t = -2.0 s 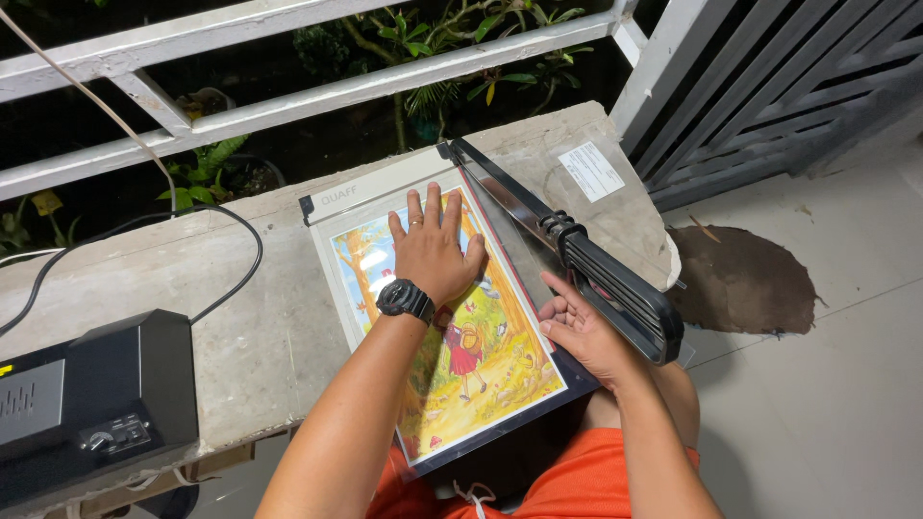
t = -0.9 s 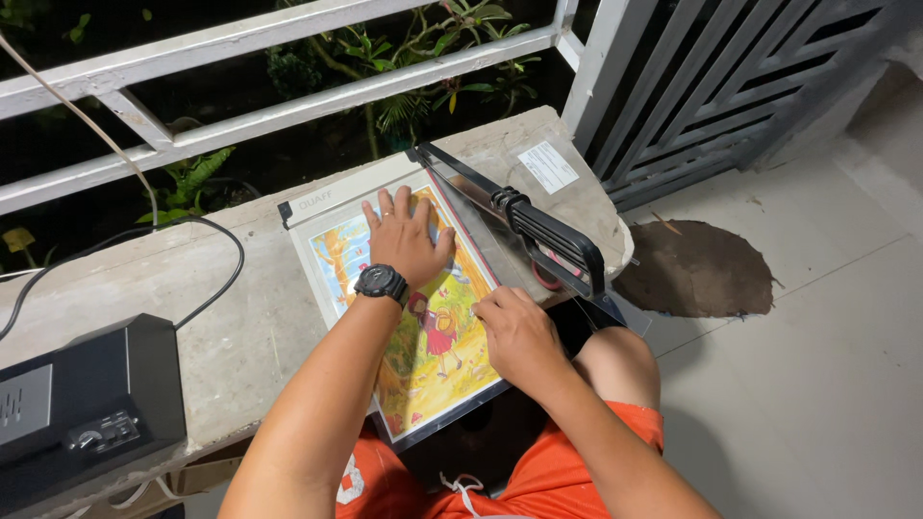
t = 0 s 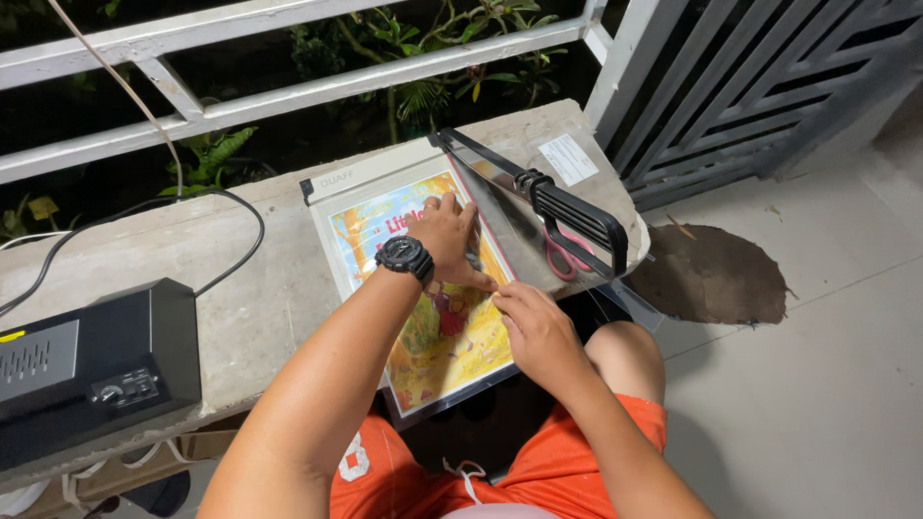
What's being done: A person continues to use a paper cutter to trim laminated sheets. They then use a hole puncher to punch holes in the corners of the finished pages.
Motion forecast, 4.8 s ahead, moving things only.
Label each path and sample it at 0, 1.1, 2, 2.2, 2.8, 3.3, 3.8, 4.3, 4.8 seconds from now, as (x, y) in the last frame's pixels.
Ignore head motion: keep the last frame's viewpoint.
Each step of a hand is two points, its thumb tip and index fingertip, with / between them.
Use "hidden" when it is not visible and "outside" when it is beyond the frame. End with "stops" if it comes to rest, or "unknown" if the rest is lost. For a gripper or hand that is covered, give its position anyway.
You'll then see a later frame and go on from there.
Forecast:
paper cutter blade arm with black handle: (535, 189) (532, 210) (530, 250) (529, 260) (529, 267) stops
left hand: (498, 290)/(470, 208) (498, 296)/(461, 199) (499, 298)/(460, 209) (499, 301)/(462, 202) (498, 300)/(462, 201) (499, 299)/(461, 200) (501, 299)/(462, 203) (499, 301)/(451, 196) (499, 300)/(451, 196)
right hand: (506, 316)/(494, 303) (550, 246)/(559, 215) (553, 308)/(563, 274) (554, 324)/(564, 291) (550, 332)/(563, 299) stops

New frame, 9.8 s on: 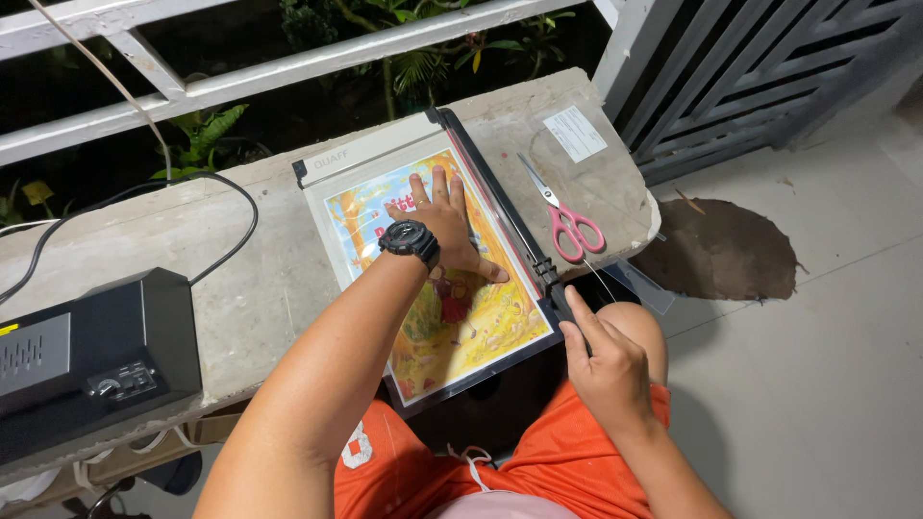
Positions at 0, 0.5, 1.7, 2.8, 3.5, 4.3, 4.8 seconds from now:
laminated sheet with storybook picture and text on the back: (437, 278) (439, 278) (472, 350) (471, 354) (334, 262) (438, 306) (448, 283)
paper cutter blade arm with black handle: (538, 257) (549, 164) stops
left hand: (508, 285)/(456, 176) (509, 283)/(458, 175) (526, 265)/(513, 256) (515, 336)/(497, 309) (306, 265)/(352, 231) (357, 267)/(311, 249) (474, 214)/(453, 178)
right hand: (567, 326)/(572, 290) (638, 290)/(691, 209) (603, 290)/(610, 265) (581, 307)/(578, 276) (439, 242)/(450, 218) (507, 268)/(516, 228) (518, 248)/(523, 215)

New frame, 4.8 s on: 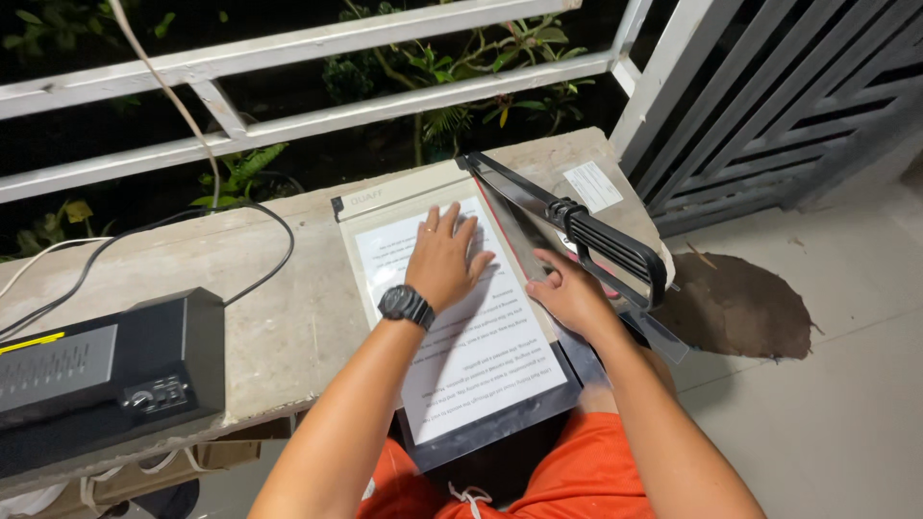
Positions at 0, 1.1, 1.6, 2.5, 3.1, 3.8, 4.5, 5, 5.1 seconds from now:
left hand: (490, 255)/(471, 221) (483, 235)/(463, 201) unknown
right hand: (531, 289)/(537, 258) (531, 281)/(529, 261) (506, 245)/(505, 251) (515, 257)/(518, 234) (517, 258)/(512, 236) stops

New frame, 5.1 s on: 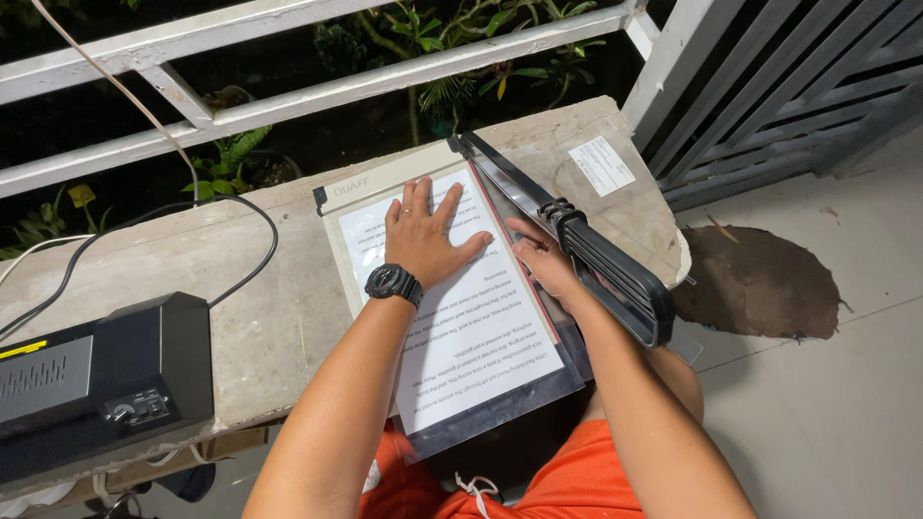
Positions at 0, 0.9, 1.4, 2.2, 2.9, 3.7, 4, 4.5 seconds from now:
paper cutter blade arm with black handle: (562, 219) (562, 219) (562, 219) (562, 219) (562, 219) (559, 240) (556, 283) (551, 304)
right hand: (516, 247)/(512, 223) (517, 246)/(514, 218) (514, 233)/(515, 243) (502, 213)/(504, 210) (505, 225)/(506, 225) (586, 292)/(588, 233) (589, 368)/(594, 309) (574, 384)/(579, 334)

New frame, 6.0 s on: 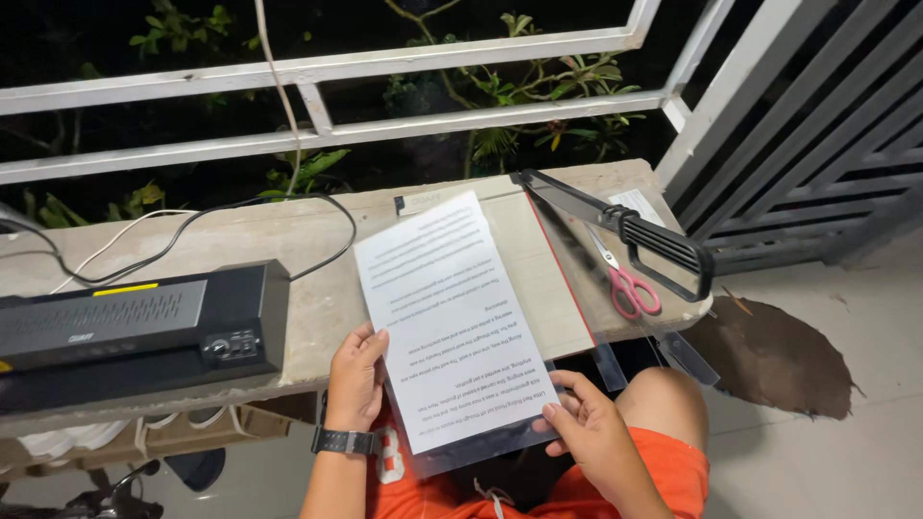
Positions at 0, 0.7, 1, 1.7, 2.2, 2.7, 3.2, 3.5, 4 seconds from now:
laminated sheet with storybook picture and text on the back: (454, 329) (394, 310) (401, 299) (410, 306) (407, 305) (412, 304) (421, 319) (480, 338) (481, 339)
paper cutter blade arm with black handle: (622, 222) (622, 222) (622, 222) (622, 222) (622, 222) (622, 222) (620, 220) (596, 306) (594, 319)
clear laminate offcut strip: (609, 366) (609, 366) (609, 366) (609, 366) (612, 347) (650, 307) (652, 321) (654, 332) (654, 332)
left hand: (384, 332)/(383, 324) (331, 339)/(324, 330) (339, 330)/(330, 323) (357, 321)/(359, 312) (366, 327)/(354, 308) (370, 323)/(357, 308) (372, 324)/(369, 324) (415, 306)/(425, 313) (419, 308)/(423, 326)
right hand: (547, 408)/(537, 382) (533, 353)/(530, 354) (548, 345)/(540, 355) (627, 363)/(623, 357) (611, 368)/(620, 337) (636, 332)/(640, 292) (666, 266)/(663, 231) (625, 379)/(625, 374) (619, 402)/(621, 372)

